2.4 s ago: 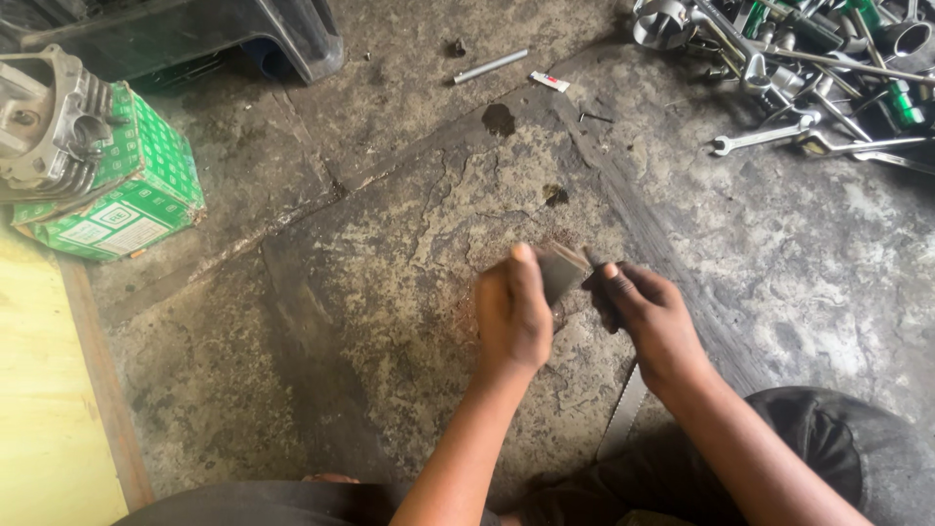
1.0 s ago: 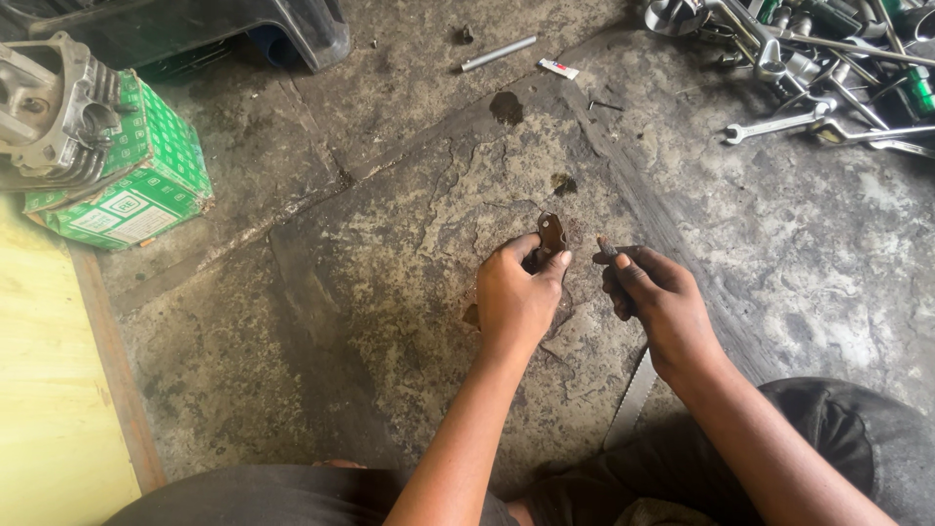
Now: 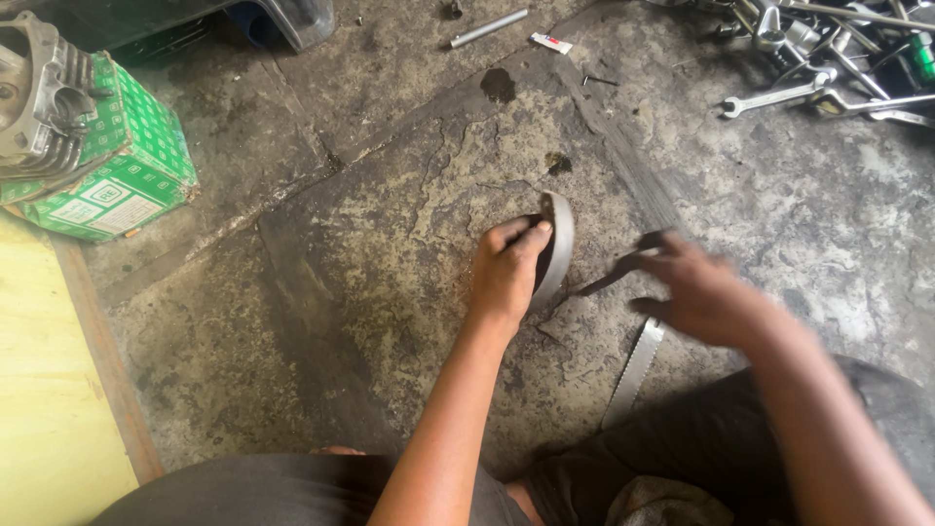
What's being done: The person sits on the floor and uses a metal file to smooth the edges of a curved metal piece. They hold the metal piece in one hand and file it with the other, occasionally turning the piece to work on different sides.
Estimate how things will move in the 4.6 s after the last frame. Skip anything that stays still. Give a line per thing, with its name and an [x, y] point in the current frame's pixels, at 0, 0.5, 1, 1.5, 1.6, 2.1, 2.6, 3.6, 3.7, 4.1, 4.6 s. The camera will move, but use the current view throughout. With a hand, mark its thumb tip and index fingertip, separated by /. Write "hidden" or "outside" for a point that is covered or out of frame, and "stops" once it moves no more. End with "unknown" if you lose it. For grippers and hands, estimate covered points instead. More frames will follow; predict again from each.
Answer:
curved metal brake shoe: [557, 248] [543, 247] [539, 262] [541, 266] [546, 270] [531, 293] [526, 330] [596, 337] [592, 331] [567, 316] [549, 330]
flat serrated metal blade: [633, 374] [633, 374] [613, 379] [613, 379] [613, 381] hidden hidden [730, 480] [727, 486] [701, 483] [631, 460]
left hand: [542, 229]/[555, 242] [520, 235]/[559, 218] [515, 213]/[568, 221] [536, 231]/[575, 228] [542, 238]/[582, 230] [541, 251]/[568, 260] [558, 306]/[556, 293] [567, 379]/[586, 343] [552, 369]/[578, 334] [506, 328]/[488, 294] [528, 300]/[533, 302]
right hand: [634, 307]/[611, 272] [674, 343]/[651, 299] [639, 349]/[599, 309] [638, 363]/[606, 322] [638, 368]/[618, 328] [617, 381]/[621, 355] [629, 369]/[627, 341] [633, 335]/[636, 309] [633, 334]/[635, 316] [615, 336]/[619, 322] [583, 337]/[580, 318]

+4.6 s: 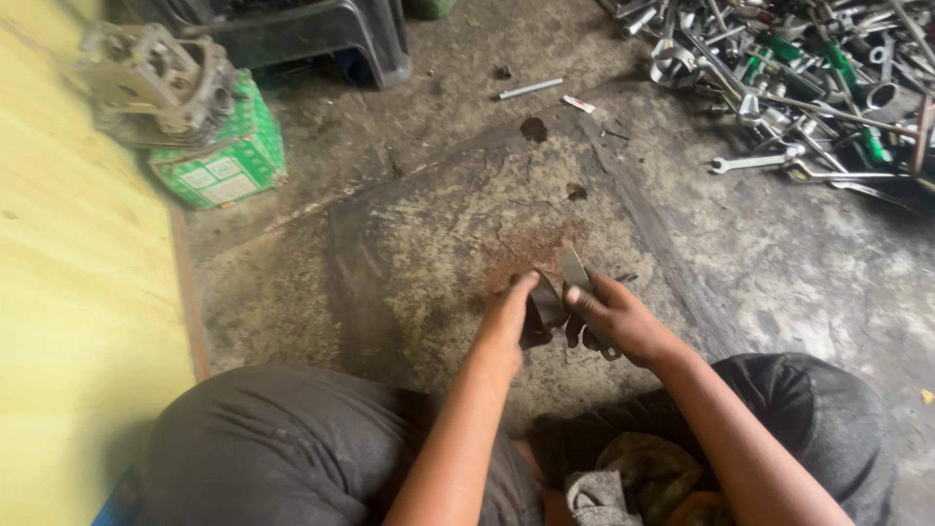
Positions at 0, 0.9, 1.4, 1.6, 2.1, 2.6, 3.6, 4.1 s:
curved metal brake shoe: [545, 302] [553, 306] [562, 296] [543, 277] [564, 276] [568, 280] [560, 292] [549, 290]
flat serrated metal blade: [586, 298] [580, 286] [585, 278] [560, 300] [657, 238] [709, 244] [663, 244] [637, 256]
left hand: [531, 273]/[534, 285] [552, 271]/[566, 306] [536, 266]/[571, 290] [523, 259]/[557, 279] [553, 255]/[570, 280] [554, 252]/[584, 284] [542, 253]/[562, 280] [531, 258]/[560, 262]
right hand: [569, 296]/[568, 289] [575, 274]/[572, 289] [582, 269]/[582, 294] [561, 293]/[568, 309] [651, 232]/[639, 243] [685, 219]/[665, 237] [644, 236]/[633, 262] [658, 249]/[645, 257]

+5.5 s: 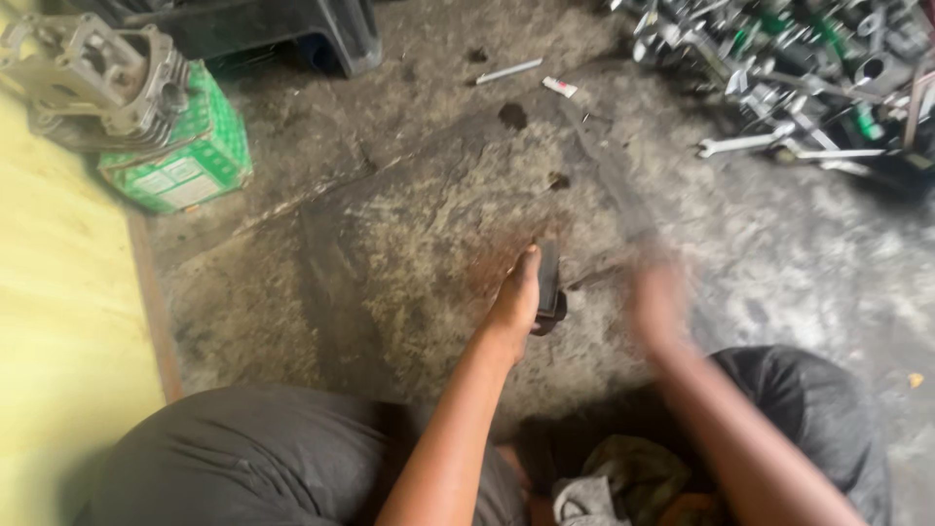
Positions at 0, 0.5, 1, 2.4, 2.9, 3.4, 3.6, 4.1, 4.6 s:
curved metal brake shoe: [548, 283] [531, 275] [508, 234] [521, 255] [536, 272] [535, 285] [535, 287] [527, 263] [526, 269]
flat serrated metal blade: [647, 263] [645, 275] [676, 241] [595, 272] [605, 272] [600, 272] [600, 275] [665, 242] [651, 234]
left hand: [530, 250]/[558, 273] [513, 241]/[529, 250] [502, 229]/[503, 229] [543, 245]/[555, 242] [525, 253]/[566, 235] [542, 264]/[566, 239] [541, 263]/[558, 241] [519, 244]/[550, 221] [527, 254]/[554, 237]
right hand: [617, 271]/[620, 283] [639, 284]/[643, 291] [680, 229]/[655, 244] [597, 255]/[585, 272] [607, 251]/[594, 266] [605, 252]/[588, 261] [604, 250]/[592, 272] [677, 219]/[657, 239] [671, 212]/[650, 232]

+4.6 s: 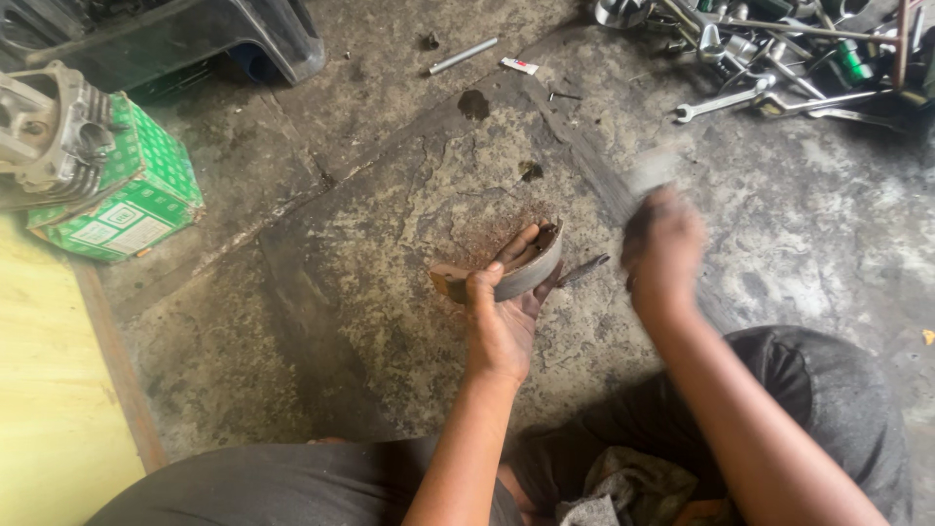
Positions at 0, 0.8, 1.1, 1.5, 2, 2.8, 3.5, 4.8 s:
flat serrated metal blade: [644, 219] [592, 243] [600, 241] [652, 183] [572, 288] [640, 212] [661, 219] [565, 265]
left hand: [503, 268]/[534, 239] [507, 274]/[539, 239] [509, 268]/[545, 228] [504, 258]/[526, 233] [487, 262]/[519, 240] [485, 265]/[510, 242] [509, 265]/[518, 239] [504, 263]/[518, 238]
right hand: [665, 191]/[643, 217] [612, 253]/[604, 255] [617, 242]/[610, 256] [652, 176]/[633, 196] [596, 249]/[596, 241] [641, 196]/[626, 213] [662, 204]/[644, 225] [560, 247]/[562, 285]

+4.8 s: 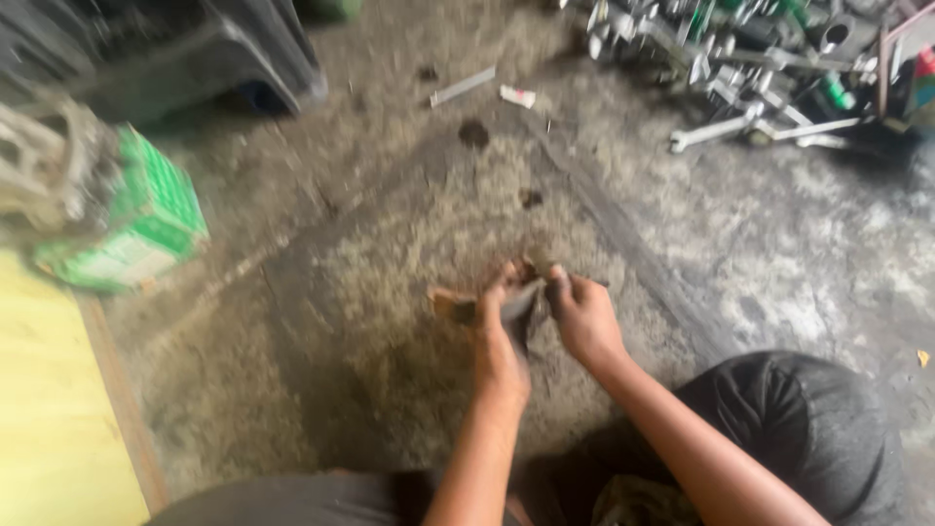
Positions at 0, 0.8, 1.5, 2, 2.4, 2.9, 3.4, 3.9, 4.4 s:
curved metal brake shoe: [486, 307] [477, 293] [498, 306] [503, 305] [500, 309] [484, 314] [476, 315] [476, 308] [464, 310]
flat serrated metal blade: [555, 288] [543, 293] [571, 272] [638, 244] [566, 293] [609, 259] [568, 279] [559, 264] [631, 246]
left hand: [496, 287]/[510, 262] [491, 277]/[496, 248] [495, 288]/[529, 266] [500, 291]/[531, 269] [504, 295]/[526, 271] [478, 300]/[482, 264] [482, 292]/[493, 256] [491, 286]/[479, 249] [473, 287]/[463, 249]
right hand: [550, 270]/[553, 306] [552, 278]/[543, 313] [587, 249]/[567, 285] [645, 227]/[625, 247] [589, 281]/[572, 300] [593, 263]/[573, 283] [583, 271]/[569, 279] [579, 263]/[565, 288] [600, 253]/[593, 255]

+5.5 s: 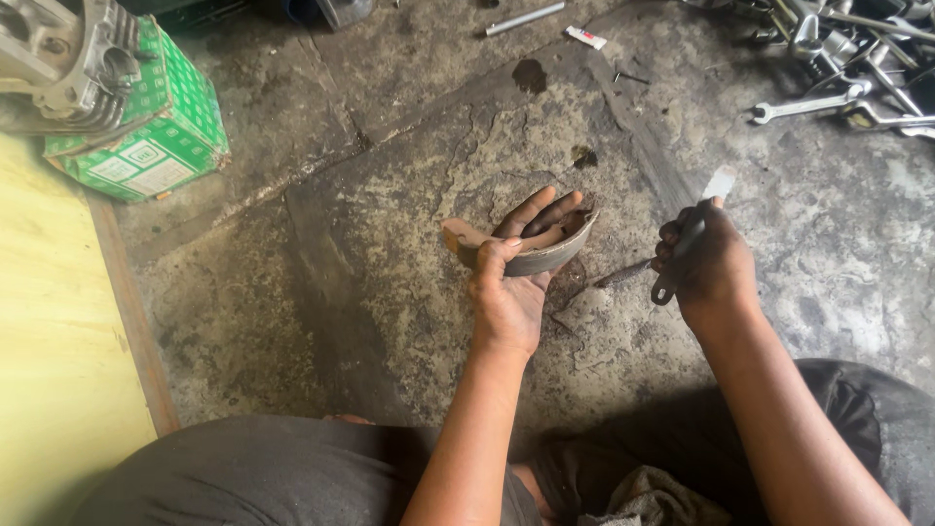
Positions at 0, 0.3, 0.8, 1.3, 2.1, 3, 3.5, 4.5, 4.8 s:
curved metal brake shoe: [523, 257] [524, 259] [530, 261] [547, 272] [501, 277] [525, 260] stops
flat serrated metal blade: [692, 235] [680, 237] [616, 286] [627, 263] [681, 226] [637, 226] [631, 230] [667, 219] [615, 239]
left hand: [512, 242]/[550, 191] [516, 247]/[553, 196] [526, 249]/[561, 209] [549, 257]/[579, 220] [495, 252]/[535, 226] [500, 241]/[547, 211] [503, 241]/[553, 213] [516, 243]/[557, 215] [515, 243]/[549, 219]
right hand: [713, 200]/[686, 218] [716, 200]/[670, 212] [628, 262]/[616, 290] [642, 234]/[642, 254] [683, 204]/[679, 250] [640, 209]/[635, 229] [602, 241]/[615, 234] [640, 218]/[665, 200] [627, 241]/[609, 254]

